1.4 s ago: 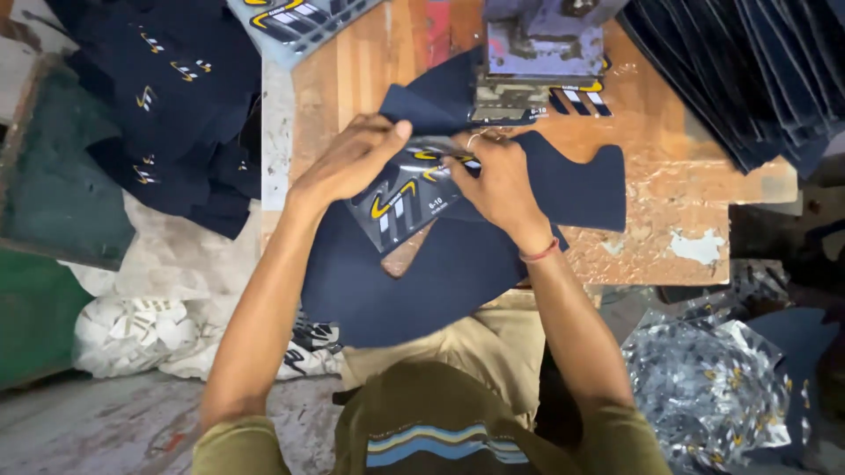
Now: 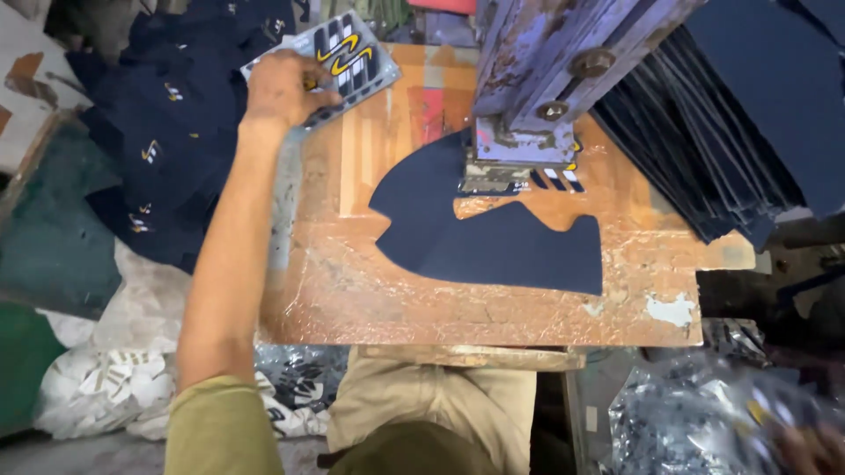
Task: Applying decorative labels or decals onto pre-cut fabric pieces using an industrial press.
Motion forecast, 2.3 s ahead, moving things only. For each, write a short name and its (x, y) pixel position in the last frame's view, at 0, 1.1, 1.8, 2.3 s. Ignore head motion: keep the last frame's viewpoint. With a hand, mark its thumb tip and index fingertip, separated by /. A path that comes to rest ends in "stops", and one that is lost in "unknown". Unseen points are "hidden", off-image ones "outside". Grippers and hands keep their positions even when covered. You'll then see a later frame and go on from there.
navy fabric shoe upper: (462, 244) (462, 244) (463, 235) (349, 296)
yellow and white decal sheet: (528, 181) (528, 181) (528, 181) (390, 203)
yellow and white decal sheet: (333, 66) (320, 69) (610, 301) (655, 316)
left hand: (336, 101)/(326, 79) (278, 70)/(276, 47) (461, 157)/(440, 125) (334, 208)/(309, 193)
right hand: (767, 413)/(792, 406) (573, 279)/(576, 273) (662, 289)/(674, 271) (741, 110)/(795, 62)

